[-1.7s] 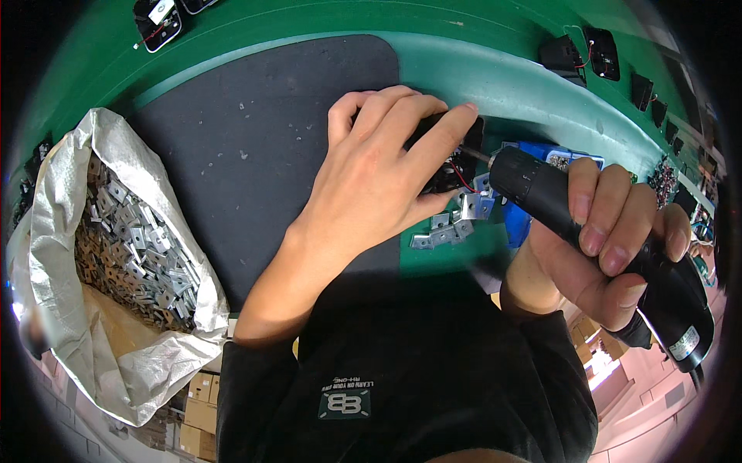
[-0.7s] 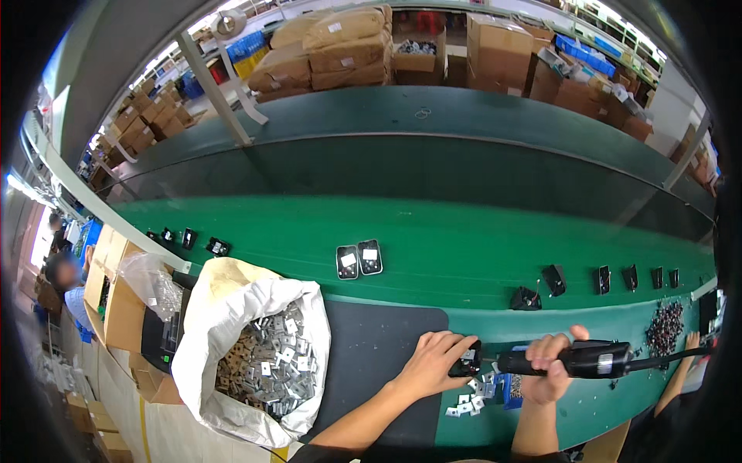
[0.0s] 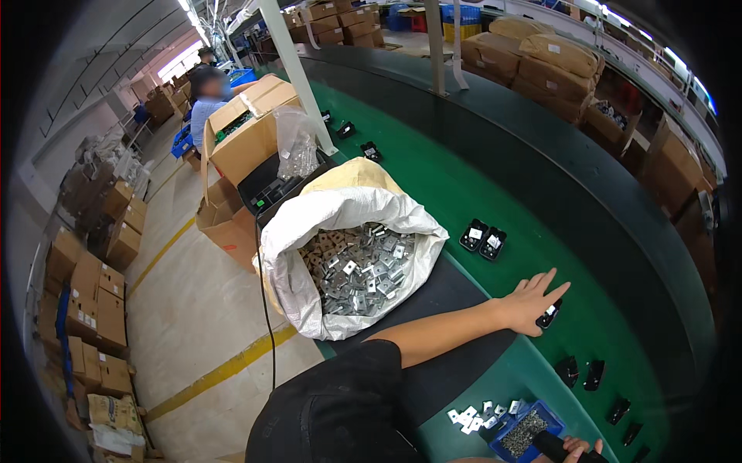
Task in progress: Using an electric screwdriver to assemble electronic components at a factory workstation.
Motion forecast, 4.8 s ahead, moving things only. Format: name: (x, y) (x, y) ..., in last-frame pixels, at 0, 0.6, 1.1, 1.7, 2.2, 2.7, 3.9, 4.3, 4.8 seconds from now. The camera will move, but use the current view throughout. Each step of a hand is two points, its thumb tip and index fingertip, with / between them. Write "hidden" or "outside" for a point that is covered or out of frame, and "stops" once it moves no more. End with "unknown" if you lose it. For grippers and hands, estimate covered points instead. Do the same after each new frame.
black electric screwdriver: (562, 450) (571, 462) (578, 460) (580, 453) (581, 454) (580, 459) outside outside outside
black plastic housing: (567, 370) (567, 370) (567, 370) (567, 370) (563, 361) (563, 351) (519, 362) (500, 379) (495, 376)
small metal bracket: hidden hidden (486, 402) (524, 371) (556, 355) (559, 347) (523, 356) (505, 375) (504, 375)
left hand: (538, 326)/(568, 288) (479, 418)/(489, 409) (484, 399)/(493, 397) (526, 374)/(525, 366) (558, 355)/(556, 348) (558, 345)/(559, 337) (529, 357)/(542, 350) (510, 382)/(530, 372) (510, 443)/(526, 437)
right hand: (583, 446)/(598, 438) (580, 454)/(602, 445) (574, 457)/(601, 444) (575, 451)/(598, 441) (571, 454)/(596, 442) (569, 460)/(598, 445) outside/(606, 457) outside/(610, 448) outside

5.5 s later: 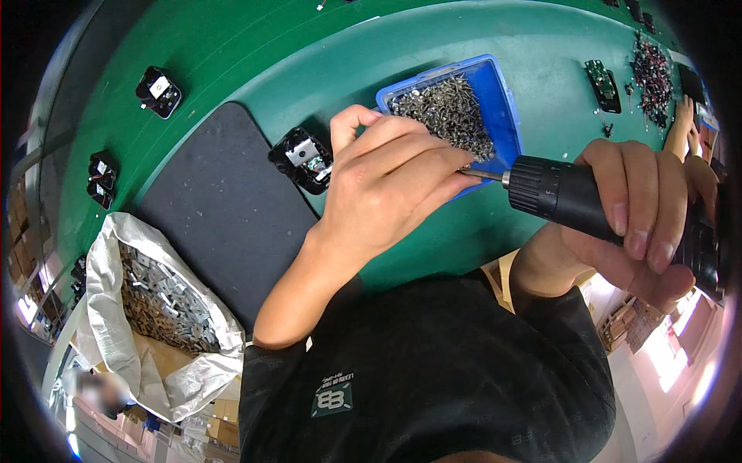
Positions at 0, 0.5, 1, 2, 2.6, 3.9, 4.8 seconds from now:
black electric screwdriver: (612, 208) (609, 206) (607, 219) (326, 213) (301, 189) (558, 193) (590, 127)
black plastic housing: (304, 159) (304, 159) (304, 159) (324, 155) (322, 156) (276, 138) (157, 113)
small metal bracket: (301, 153) (301, 153) (301, 153) (314, 146) (315, 142) (266, 131) (156, 109)
left hand: (459, 181)/(457, 158) (471, 186)/(476, 135) (452, 183)/(446, 169) (336, 186)/(296, 123) (334, 184)/(300, 124) (296, 154)/(244, 107) (353, 200)/(344, 181)
right hand: (668, 310)/(705, 215) (645, 310)/(695, 212) (659, 318)/(705, 228) (369, 294)/(324, 133) (336, 267)/(271, 115) unknown

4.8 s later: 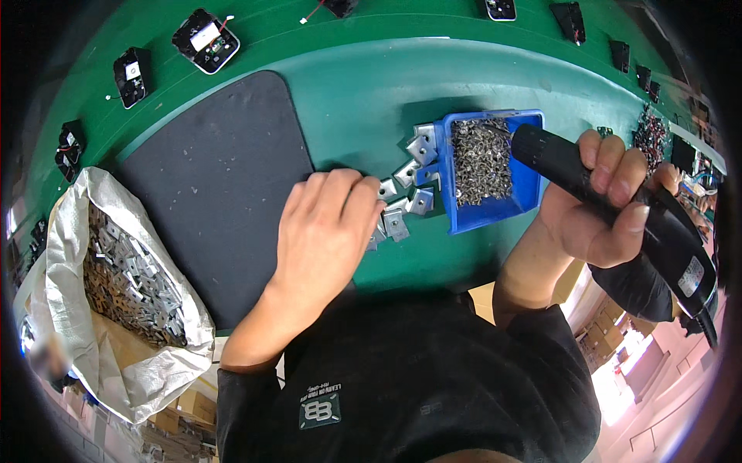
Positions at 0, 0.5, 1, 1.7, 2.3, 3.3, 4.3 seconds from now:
black electric screwdriver: (614, 199) (619, 213) (574, 164) (580, 174) (578, 177) (625, 247) (621, 258)
black plastic housing: (339, 6) (339, 6) (364, 1) outside outside (336, 129) (336, 129)
left hand: (372, 208)/(371, 187) (327, 128)/(321, 116) (333, 3)/outside outside outside (424, 194)/(442, 158) (482, 198)/(482, 182)
right hand: (636, 225)/(675, 165) (638, 245)/(668, 190) (640, 180)/(662, 157) (635, 183)/(629, 182) (634, 189)/(622, 179) (649, 305)/(684, 249) (647, 324)/(679, 273)

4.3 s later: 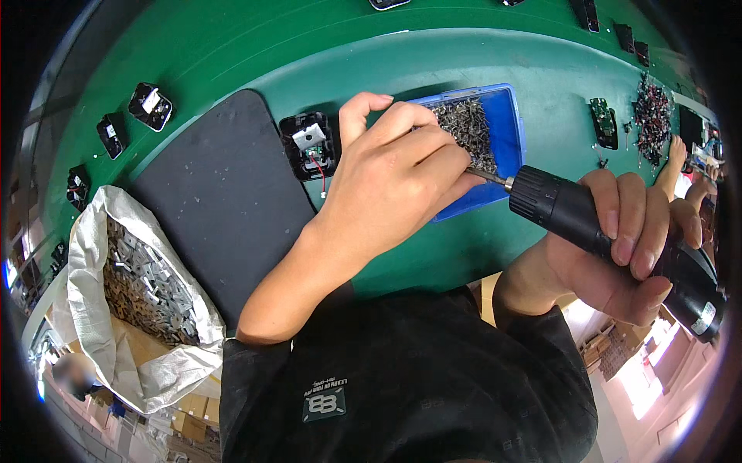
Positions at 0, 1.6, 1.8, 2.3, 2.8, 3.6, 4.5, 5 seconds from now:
black electric screwdriver: (614, 231) hidden (552, 196) (404, 157) (368, 150) (558, 219) (589, 153) (585, 164)
black plastic housing: (308, 145) (308, 145) (308, 145) (322, 142) (318, 145) (298, 130) (168, 64) (168, 64)
small metal bracket: (308, 137) hidden hidden (322, 134) (324, 134) (303, 114) (203, 52) (203, 52)
left hand: (461, 184)/(455, 167) (404, 200)/(376, 203) (348, 222)/(317, 152) (332, 182)/(302, 102) (329, 181)/(305, 108) (312, 153)/(275, 90) (395, 209)/(372, 183) (395, 262)/(382, 251)

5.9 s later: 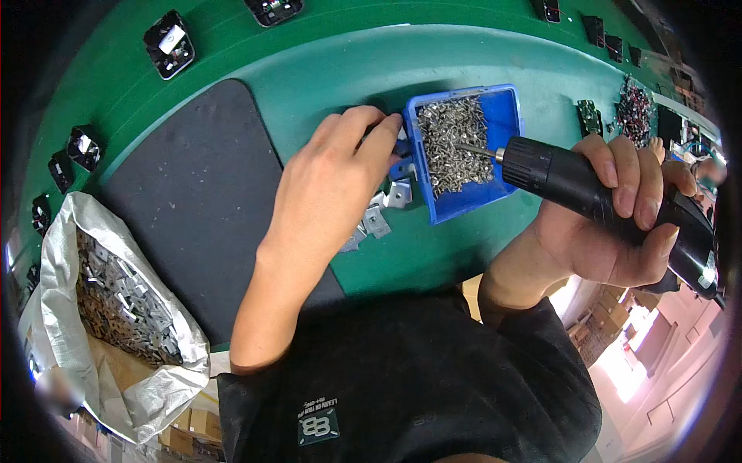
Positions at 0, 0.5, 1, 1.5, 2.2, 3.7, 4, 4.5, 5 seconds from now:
black electric screwdriver: (611, 197) (618, 191) (614, 192) (612, 173) (612, 194) (584, 236) (537, 216) (477, 171) (486, 171)
black plastic housing: (274, 9) (274, 9) (274, 9) (246, 12) (310, 142) (312, 142) (332, 149) (329, 157) (326, 160)
small metal bracket: hidden hidden (220, 14) (239, 5) (315, 134) (309, 134) (326, 138) (333, 148) (329, 147)
left hand: (383, 160)/(390, 125) (375, 162)/(386, 144) (218, 25)/(199, 29) (231, 12)/(218, 13) (300, 132)/(302, 99) (330, 194)/(300, 101) (324, 188)/(320, 105) (332, 187)/(333, 114) (334, 190)/(328, 114)
right hand: (664, 261)/(687, 196) (659, 233)/(679, 168) (641, 223)/(662, 159) (637, 208)/(655, 146) (647, 243)/(672, 178) (633, 308)/(668, 229) (616, 307)/(669, 197) (535, 219)/(587, 83) (511, 205)/(569, 102)

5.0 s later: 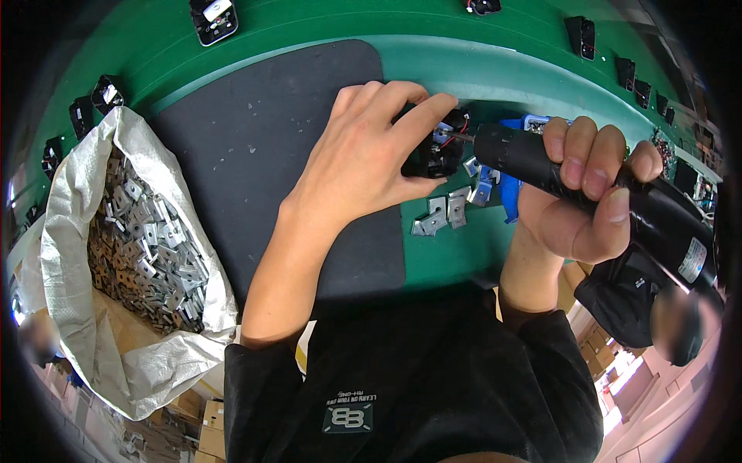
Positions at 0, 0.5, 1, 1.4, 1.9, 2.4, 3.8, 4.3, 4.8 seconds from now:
black electric screwdriver: (599, 182) (639, 207) (658, 205) (625, 163) (632, 160) (634, 166) (650, 166) (623, 148) (633, 164)
black plastic housing: (436, 144) (443, 137) (407, 135) outside outside stops
black plastic housing: (483, 6) (483, 6) (483, 6) (483, 6) (483, 6) (483, 6) (483, 6) outside (438, 89)
small metal bracket: (442, 133) (445, 127) (409, 128) outside outside stops
left hand: (425, 174)/(449, 104) (425, 168)/(442, 96) (406, 167)/(408, 87) (382, 34)/outside (449, 217)/(464, 178) (450, 210)/(465, 192) outside outside (429, 91)/(423, 86)
right hand: (614, 205)/(647, 154) (560, 191)/(609, 153) (629, 185)/(649, 144) (609, 148)/(622, 122) (638, 149)/(641, 112) (642, 149)/(648, 120) (651, 160)/(655, 113) (654, 132)/(646, 127) (661, 146)/(650, 154)

